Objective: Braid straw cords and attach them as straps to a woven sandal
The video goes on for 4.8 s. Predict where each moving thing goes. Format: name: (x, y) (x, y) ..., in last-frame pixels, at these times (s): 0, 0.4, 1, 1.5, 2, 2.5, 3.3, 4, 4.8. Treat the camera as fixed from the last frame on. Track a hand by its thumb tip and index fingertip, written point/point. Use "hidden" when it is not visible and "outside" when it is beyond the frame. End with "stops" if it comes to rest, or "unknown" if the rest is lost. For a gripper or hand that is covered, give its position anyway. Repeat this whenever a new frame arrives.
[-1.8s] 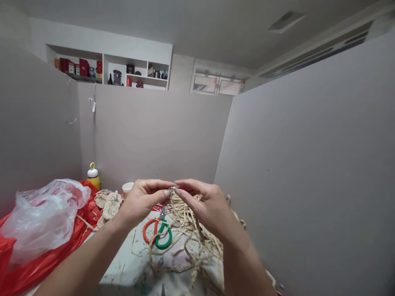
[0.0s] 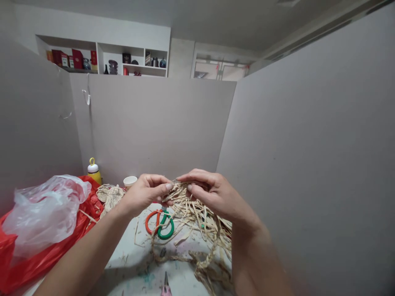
braided straw cord: (177, 188) (178, 191) (178, 197) (179, 197) (184, 198) (183, 196) (178, 179) (170, 175) (157, 169)
left hand: (175, 186)/(174, 192) (177, 183)/(183, 195) (176, 189)/(182, 203) (178, 196)/(180, 205) (184, 201)/(183, 207) (187, 206)/(182, 210) (178, 187)/(177, 191) (170, 178)/(171, 181) (154, 165)/(157, 167)
right hand: (190, 188)/(176, 185) (185, 188)/(179, 189) (186, 191)/(186, 193) (188, 190)/(186, 190) (184, 193)/(186, 198) (179, 192)/(181, 199) (183, 181)/(176, 180) (176, 182)/(169, 177) (158, 183)/(160, 162)

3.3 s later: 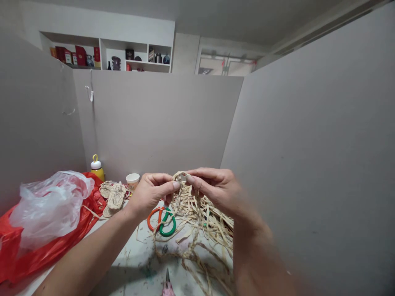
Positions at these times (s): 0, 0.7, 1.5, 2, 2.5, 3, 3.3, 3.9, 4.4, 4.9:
braided straw cord: (181, 177) (173, 173) (160, 166) (158, 165) (160, 171) (164, 172) (164, 173) (169, 162) (163, 163) (162, 164)
left hand: (181, 184)/(180, 189) (173, 175)/(174, 178) (157, 162)/(159, 164) (155, 162)/(157, 165) (155, 162)/(156, 167) (157, 166)/(160, 165) (157, 167)/(158, 170) (159, 168)/(162, 167) (161, 169)/(163, 167) (162, 172)/(165, 168)
right hand: (186, 179)/(179, 178) (180, 180)/(172, 174) (160, 180)/(162, 159) (160, 177)/(160, 160) (163, 180)/(162, 167) (173, 176)/(173, 169) (173, 178)/(172, 173) (179, 168)/(182, 163) (172, 173)/(173, 167) (171, 174)/(171, 170)

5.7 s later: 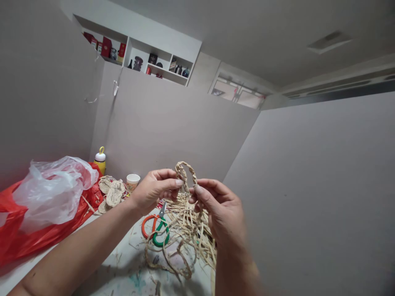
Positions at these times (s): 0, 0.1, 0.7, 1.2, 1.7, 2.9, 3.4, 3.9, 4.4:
braided straw cord: (188, 168) (190, 167) (194, 174) (192, 185) (195, 176) (195, 172) (180, 173) (187, 170) (174, 183)
left hand: (185, 183)/(183, 183) (185, 183)/(181, 183) (186, 188)/(179, 189) (189, 197)/(186, 197) (186, 185)/(180, 187) (189, 192)/(186, 179) (173, 176)/(171, 168) (170, 181)/(167, 175) (171, 191)/(171, 186)
right hand: (196, 186)/(196, 184) (198, 185)/(199, 183) (209, 186)/(206, 182) (191, 192)/(190, 192) (204, 191)/(209, 193) (203, 190)/(206, 185) (179, 197)/(179, 185) (193, 189)/(193, 186) (194, 205)/(190, 206)

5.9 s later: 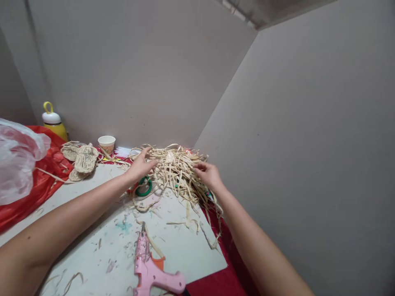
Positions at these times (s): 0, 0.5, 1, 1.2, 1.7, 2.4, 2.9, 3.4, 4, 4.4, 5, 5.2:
braided straw cord: (176, 173) (174, 165) (192, 125) (173, 118) (128, 126) (178, 174) (173, 128) (166, 131) (165, 130) (163, 129) (165, 136) (168, 136)
left hand: (160, 161)/(153, 148) (150, 153)/(148, 137) (179, 169)/(181, 163) (188, 181)/(188, 184) (144, 136)/(149, 143) (176, 174)/(179, 173) (171, 136)/(174, 138) (158, 135)/(157, 143) (161, 131)/(161, 136) (160, 125)/(159, 125) (161, 130)/(159, 136) (163, 132)/(161, 139)
right hand: (190, 165)/(191, 162) (188, 157)/(189, 157) (201, 136)/(206, 139) (189, 131)/(191, 131) (168, 194)/(165, 190) (185, 175)/(180, 168) (196, 127)/(183, 116) (187, 152)/(176, 133) (175, 155)/(170, 143) (174, 146)/(171, 139) (172, 147)/(174, 149) (176, 143)/(177, 145)

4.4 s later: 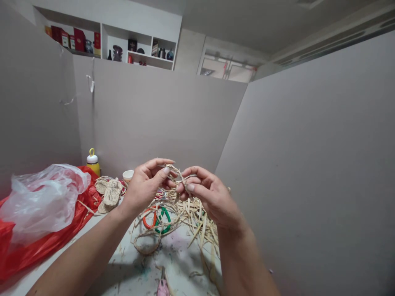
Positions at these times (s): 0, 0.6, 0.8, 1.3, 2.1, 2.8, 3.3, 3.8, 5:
braided straw cord: (176, 170) (178, 175) (181, 175) (180, 178) (180, 179) (172, 174) (171, 173) (174, 174) (176, 175)
left hand: (173, 168)/(173, 167) (175, 172)/(174, 176) (176, 173)/(176, 178) (177, 176)/(176, 180) (177, 178)/(177, 182) (169, 170)/(171, 173) (170, 176)/(171, 170) (171, 179)/(174, 173) (181, 185)/(180, 188)
right hand: (185, 184)/(183, 178) (185, 185)/(186, 186) (187, 181)/(189, 182) (194, 195)/(190, 188) (192, 189)/(194, 189) (183, 189)/(181, 188) (183, 190)/(180, 185) (183, 185)/(181, 176) (177, 190)/(170, 195)

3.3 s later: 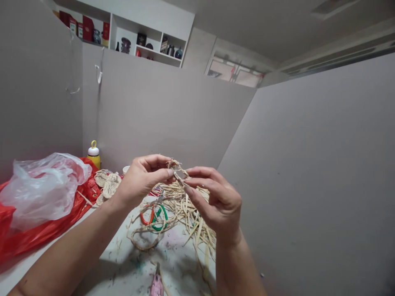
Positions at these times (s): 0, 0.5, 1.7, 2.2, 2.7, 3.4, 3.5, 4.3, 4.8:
braided straw cord: (178, 170) (179, 172) (182, 173) (183, 173) (182, 174) (177, 169) (179, 170) (198, 167) (182, 170)
left hand: (176, 173)/(178, 168) (177, 176)/(180, 171) (187, 183)/(186, 186) (187, 180)/(185, 181) (186, 180)/(186, 181) (179, 172)/(179, 171) (179, 171)/(179, 170) (180, 171)/(178, 168) (173, 160)/(169, 158)
right hand: (188, 188)/(186, 183) (188, 183)/(186, 174) (182, 188)/(174, 193) (181, 186)/(170, 192) (182, 190)/(171, 188) (177, 182)/(169, 180) (179, 180)/(173, 181) (222, 178)/(220, 197) (197, 185)/(189, 202)

